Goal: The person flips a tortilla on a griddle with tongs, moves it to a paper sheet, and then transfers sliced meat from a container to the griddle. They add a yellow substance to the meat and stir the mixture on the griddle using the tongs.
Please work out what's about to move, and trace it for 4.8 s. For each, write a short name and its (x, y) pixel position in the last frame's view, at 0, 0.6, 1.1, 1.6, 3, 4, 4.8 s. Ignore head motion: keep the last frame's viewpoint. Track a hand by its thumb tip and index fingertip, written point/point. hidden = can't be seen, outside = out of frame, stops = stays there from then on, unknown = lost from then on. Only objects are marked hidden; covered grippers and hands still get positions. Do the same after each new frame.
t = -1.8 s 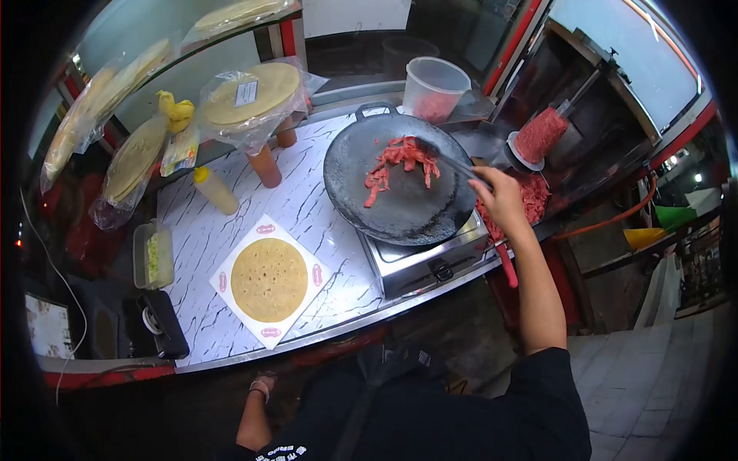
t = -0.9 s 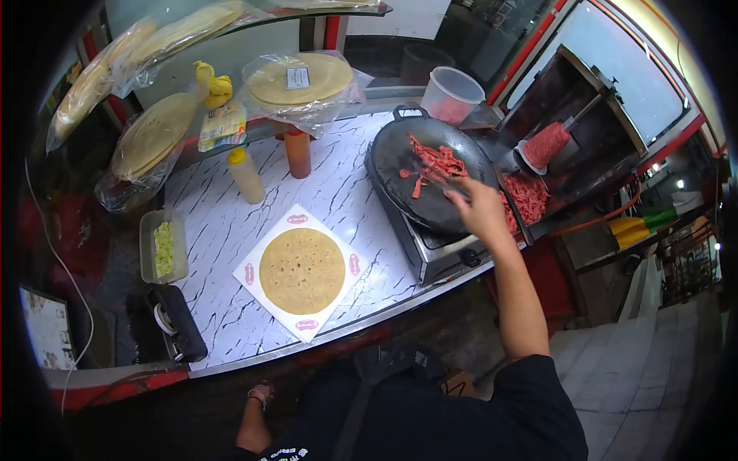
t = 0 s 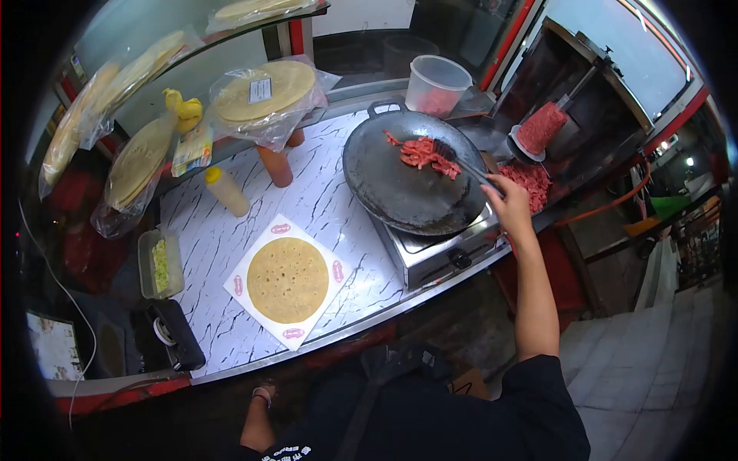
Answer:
metal tongs with black tips: (468, 168) (460, 157) (468, 173) (462, 166) (482, 185) (468, 156) (443, 166)
left hand: (276, 390)/(277, 383) (297, 380)/(295, 381) (282, 377)/(282, 373) (278, 391)/(277, 386) (292, 380)/(295, 378) (281, 390)/(277, 382) (286, 366)/(288, 364)
right hand: (482, 185)/(487, 174) (476, 165)/(477, 153) (486, 188)/(490, 175) (474, 177)/(482, 168) (497, 197)/(499, 188) (484, 165)/(486, 156) (461, 175)/(462, 165)

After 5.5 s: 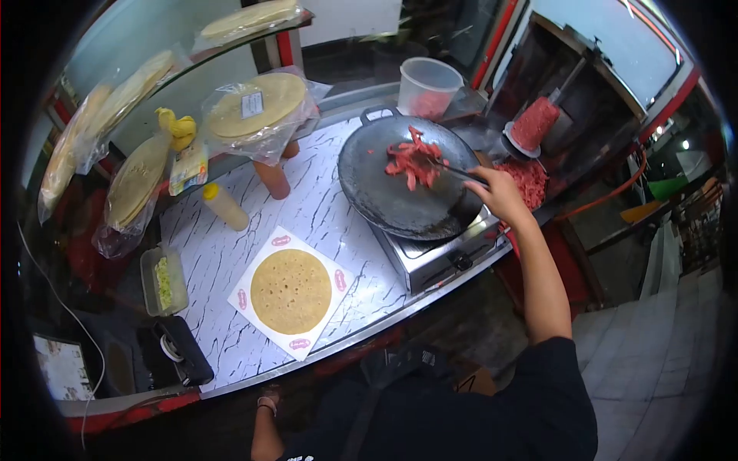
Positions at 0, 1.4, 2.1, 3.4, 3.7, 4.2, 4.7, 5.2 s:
metal tongs with black tips: (453, 169) (481, 149) (480, 196) (448, 208) (483, 203) (451, 162) (439, 142) (438, 141)
portion of red sliced meat: (414, 160) (420, 176) (425, 170) (413, 163) (418, 161) (413, 158) (417, 163) (418, 166)
left hand: (285, 390)/(280, 384) (331, 378)/(331, 378) (325, 388)/(326, 387) (286, 389)/(283, 388) (288, 391)/(285, 386) (288, 382)/(291, 377) (289, 389)/(287, 389) (290, 397)/(287, 393)
right hand: (467, 182)/(471, 170) (488, 157)/(489, 146) (506, 204)/(500, 189) (470, 224)/(472, 209) (505, 216)/(504, 203) (472, 169)/(474, 157) (460, 149)/(465, 139) (453, 149)/(459, 139)

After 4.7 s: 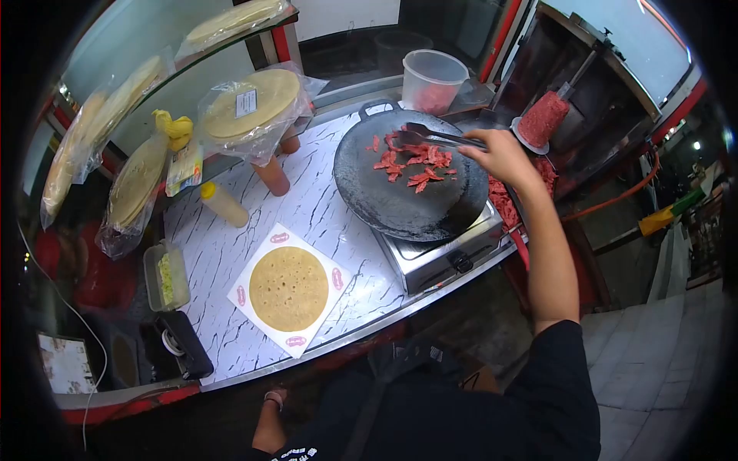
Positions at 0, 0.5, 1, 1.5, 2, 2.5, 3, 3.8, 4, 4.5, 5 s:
metal tongs with black tips: (438, 138) (437, 137) (463, 174) (482, 196) (471, 169) (482, 164) (448, 182) (437, 137) (444, 164) (474, 197) (465, 182)
portion of red sliced meat: (414, 161) (416, 164) (415, 172) (415, 172) (410, 170) (406, 176) (406, 170) (412, 176) (417, 180) (418, 174) (411, 176)
left hand: (289, 383)/(288, 383) (290, 390)/(288, 387) (294, 400)/(292, 393) (304, 382)/(304, 380) (306, 379)/(307, 376) (298, 401)/(295, 395) (301, 386)/(299, 382) (327, 385)/(328, 383) (320, 380)/(323, 379) (305, 389)/(306, 390) (289, 383)/(287, 380)
right hand: (460, 147)/(466, 135) (453, 146)/(460, 135) (481, 185)/(484, 177) (500, 210)/(498, 202) (488, 181)/(489, 166) (495, 180)/(497, 167) (471, 193)/(471, 177) (456, 146)/(454, 135) (467, 169)/(463, 158) (495, 205)/(493, 189) (483, 192)/(485, 179)

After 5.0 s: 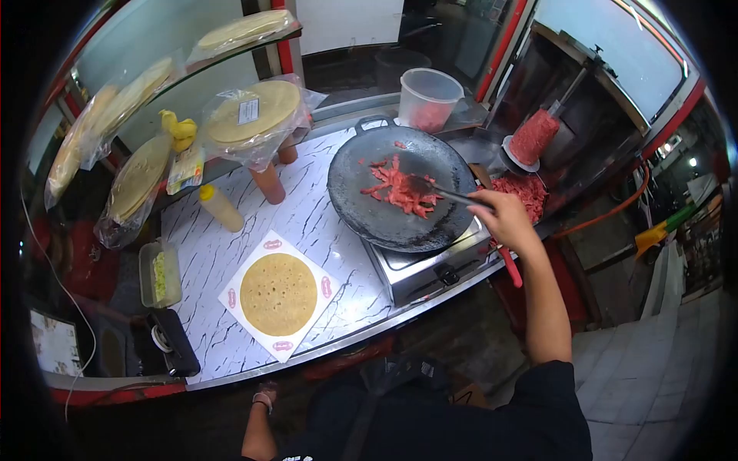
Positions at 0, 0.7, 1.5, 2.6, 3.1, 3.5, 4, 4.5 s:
metal tongs with black tips: (452, 196) (414, 186) (443, 149) (444, 181) (445, 224) (448, 184) (442, 184) (468, 203)
portion of red sliced meat: (401, 189) (394, 199) (399, 196) (388, 195) (408, 185) (412, 175) (419, 175) (417, 171)
left hand: (275, 390)/(273, 387) (282, 393)/(282, 391) (299, 388)/(300, 389) (286, 384)/(286, 385) (271, 384)/(269, 384) (272, 379)/(272, 379) (284, 385)/(285, 383) (287, 381)/(286, 379)
right hand: (469, 206)/(472, 193) (428, 193)/(432, 183) (455, 165)/(459, 157) (463, 193)/(465, 177) (469, 240)/(470, 224) (462, 197)/(466, 184) (460, 200)/(461, 188) (487, 218)/(489, 207)

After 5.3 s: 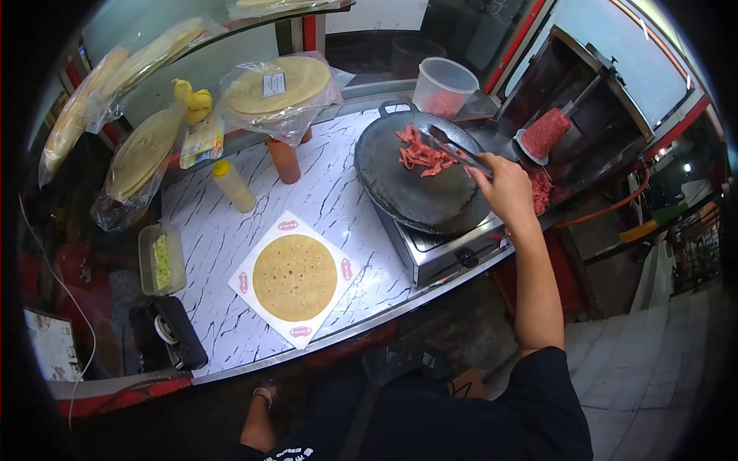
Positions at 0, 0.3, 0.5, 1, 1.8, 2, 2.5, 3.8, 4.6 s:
metal tongs with black tips: (457, 152) (474, 173) (466, 182) (475, 153) (436, 143) (460, 165) (481, 201) (477, 162) (464, 158)
portion of red sliced meat: (423, 152) (424, 147) (432, 146) (433, 146) (426, 167) (429, 171) (450, 167) (436, 162) (434, 176)
left hand: (277, 395)/(278, 388) (270, 386)/(268, 376) (274, 388)/(272, 381) (285, 382)/(284, 379) (287, 379)/(286, 378) (277, 371)/(278, 371) (272, 389)/(268, 383) (292, 370)/(291, 367) (285, 372)/(285, 369)
right hand: (467, 170)/(475, 158) (487, 189)/(492, 179) (478, 190)/(485, 181) (487, 167)/(489, 155) (457, 156)/(460, 144) (477, 172)/(478, 159) (498, 216)/(501, 203) (498, 172)/(498, 162) (475, 169)/(478, 157)

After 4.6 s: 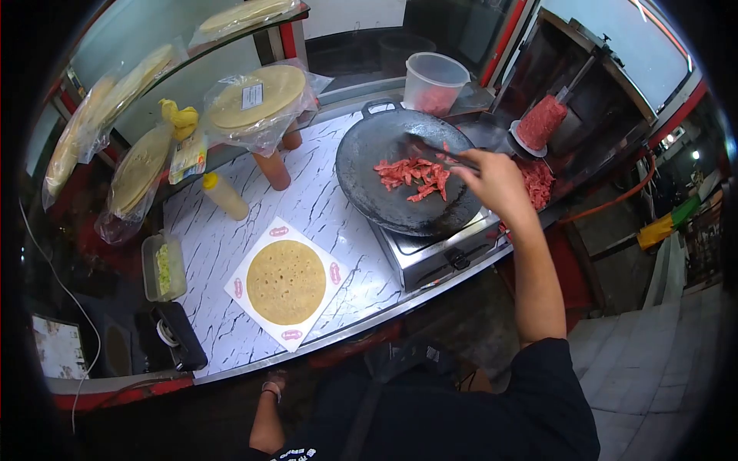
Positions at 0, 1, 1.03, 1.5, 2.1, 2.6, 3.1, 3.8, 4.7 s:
metal tongs with black tips: (443, 156) (493, 165) (497, 170) (461, 164) (461, 155) (480, 184) (458, 155) (447, 151) (437, 208)
portion of red sliced meat: (415, 176) (448, 157) (447, 156) (432, 143) (417, 158) (419, 153) (414, 163) (418, 170) (419, 167)
left hand: (287, 373)/(287, 371) (302, 371)/(303, 369) (303, 372)/(303, 370) (305, 380)/(305, 380) (290, 385)/(287, 382) (283, 380)/(281, 379) (286, 375)/(286, 373) (288, 372)/(288, 372) (269, 380)/(266, 377)
right hand: (454, 166)/(459, 153) (513, 182)/(512, 169) (511, 186)/(510, 173) (481, 171)/(482, 160) (476, 169)/(481, 156) (490, 200)/(495, 195) (479, 162)/(480, 150) (463, 159)/(464, 150) (453, 221)/(459, 207)

